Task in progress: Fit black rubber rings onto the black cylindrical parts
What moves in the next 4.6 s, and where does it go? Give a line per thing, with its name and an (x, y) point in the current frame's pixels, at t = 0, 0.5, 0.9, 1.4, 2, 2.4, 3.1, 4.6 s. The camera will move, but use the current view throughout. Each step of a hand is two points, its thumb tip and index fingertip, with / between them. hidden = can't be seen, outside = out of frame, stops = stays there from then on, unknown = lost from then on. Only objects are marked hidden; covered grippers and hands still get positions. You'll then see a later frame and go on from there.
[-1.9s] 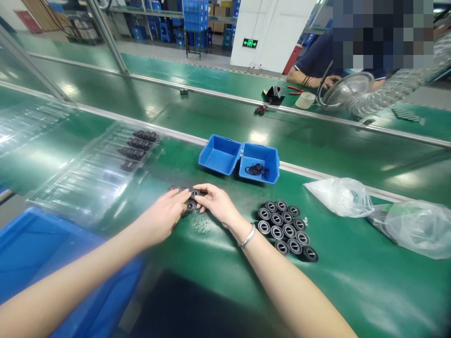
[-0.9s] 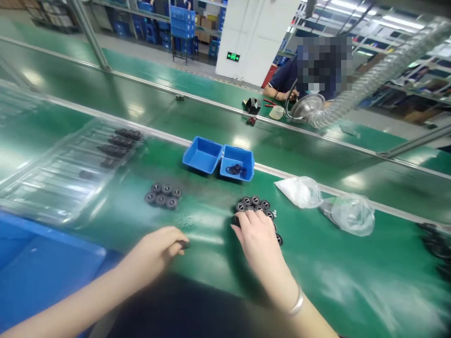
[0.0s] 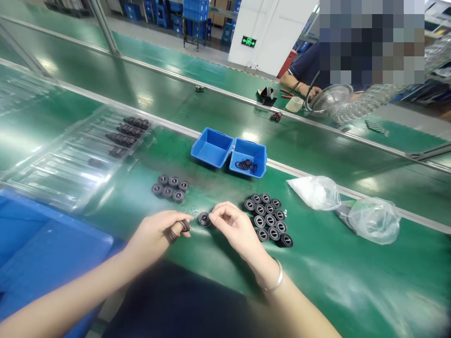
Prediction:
black cylindrical part: (204, 220) (205, 216) (206, 224) (207, 223) (206, 222) (204, 222) (203, 225) (196, 190)
left hand: (184, 223)/(194, 222) (188, 237)/(202, 233) (188, 245)/(202, 242) (190, 244)/(201, 242) (191, 249)/(203, 246) (187, 243)/(200, 245) (189, 253)/(200, 249) (187, 213)/(192, 213)
right hand: (210, 216)/(213, 224) (207, 213)/(210, 219) (201, 217)/(203, 218) (207, 214)/(199, 216) (209, 219)/(200, 215) (208, 216)/(202, 214) (204, 222)/(200, 218) (213, 221)/(207, 216)

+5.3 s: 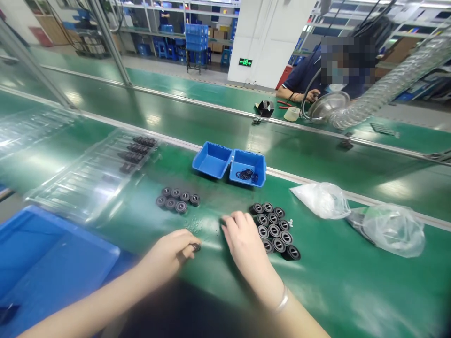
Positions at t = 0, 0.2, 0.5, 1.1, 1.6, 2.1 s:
black cylindrical part: (223, 222) (205, 235) stops
bunch of black rubber rings: (194, 247) (191, 246) (184, 249) (183, 249) hidden hidden
left hand: (192, 244)/(204, 248) (188, 242)/(199, 243) (191, 242)/(199, 242) (184, 240)/(195, 237) (187, 253)/(200, 249) (188, 253)/(200, 248)
right hand: (228, 227)/(222, 221) (208, 243)/(202, 231) (201, 244)/(201, 242) (208, 228)/(212, 234) stops

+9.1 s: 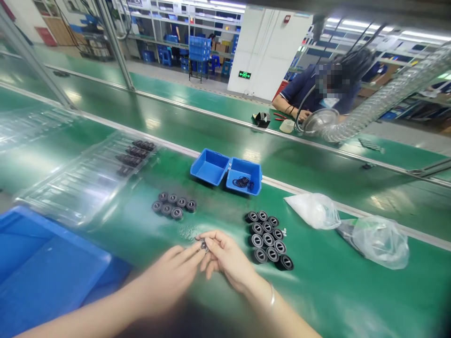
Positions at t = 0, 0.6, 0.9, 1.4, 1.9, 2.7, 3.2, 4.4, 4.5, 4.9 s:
black cylindrical part: (204, 245) (187, 213) stops
black cylindrical part: (256, 240) (256, 240) (256, 240) (256, 240) (256, 240) (249, 242) (220, 242) (210, 238) stops
bunch of black rubber rings: hidden hidden hidden hidden hidden (181, 270) (191, 253) (193, 250) (193, 251) hidden
left hand: (192, 279)/(203, 267) (174, 235)/(182, 233) (175, 222)/(186, 221) (175, 221)/(190, 219) (172, 219)/(187, 219) (182, 260)/(189, 268) (195, 248)/(202, 252) (188, 245)/(203, 242) (190, 246)/(205, 245) (196, 256)/(208, 253)
right hand: (207, 236)/(201, 237) (210, 222)/(209, 215) (194, 207)/(194, 197) (193, 205)/(190, 199) (192, 207)/(189, 199) (247, 246)/(242, 234) (224, 257)/(217, 245) (214, 231)/(217, 237) (214, 231)/(217, 237) (212, 230)/(212, 232)

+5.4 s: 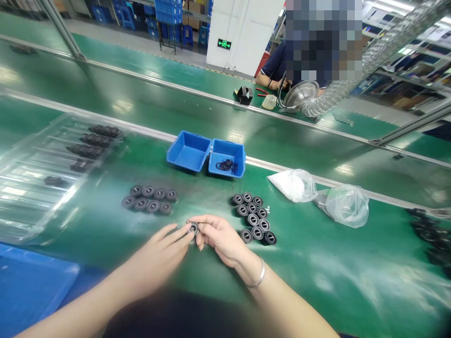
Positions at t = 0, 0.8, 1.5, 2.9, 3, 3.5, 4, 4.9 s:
black cylindrical part: (192, 228) (191, 231) (194, 229) (190, 229) (188, 220) (179, 202) (173, 205) (173, 205)
black cylindrical part: (237, 199) (237, 199) (237, 199) (237, 199) (237, 199) (237, 199) (233, 198) (194, 217)
bunch of black rubber rings: hidden hidden hidden hidden hidden hidden (179, 246) (168, 249)
left hand: (181, 255)/(191, 251) (181, 261)/(193, 254) (182, 263)/(196, 252) (185, 258)/(192, 251) (182, 249)/(191, 241) (174, 232)/(178, 230) (165, 244)/(181, 242) (173, 245)/(184, 243)
right hand: (197, 223)/(189, 221) (192, 223)/(185, 224) (196, 217)/(188, 221) (194, 220)/(190, 219) (198, 214)/(194, 209) (194, 220)/(192, 214) (228, 203)/(228, 192) (179, 245)/(185, 249)

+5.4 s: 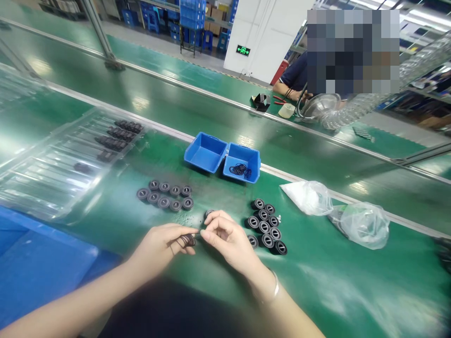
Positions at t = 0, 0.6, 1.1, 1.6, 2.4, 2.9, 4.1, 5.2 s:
black cylindrical part: (208, 217) (200, 228) (203, 227) (203, 229) (203, 226) (206, 229) (206, 204) (200, 197)
black cylindrical part: (252, 222) (252, 222) (252, 222) (252, 222) (252, 222) (252, 222) (252, 222) (237, 222)
bunch of black rubber rings: (185, 241) (183, 245) hidden hidden hidden hidden hidden (195, 246)
left hand: (188, 237)/(198, 235) (177, 238)/(193, 233) (187, 250)/(200, 246) (191, 254)/(201, 251) (192, 252)/(203, 251) (186, 249)/(201, 252) (198, 231)/(202, 225) (196, 241)/(206, 244)
right hand: (204, 231)/(207, 237) (205, 220)/(207, 228) (203, 221)/(206, 226) (203, 223)/(201, 223) (205, 221)/(198, 223) (205, 221)/(201, 221) (221, 217)/(218, 208) (230, 226)/(231, 212)

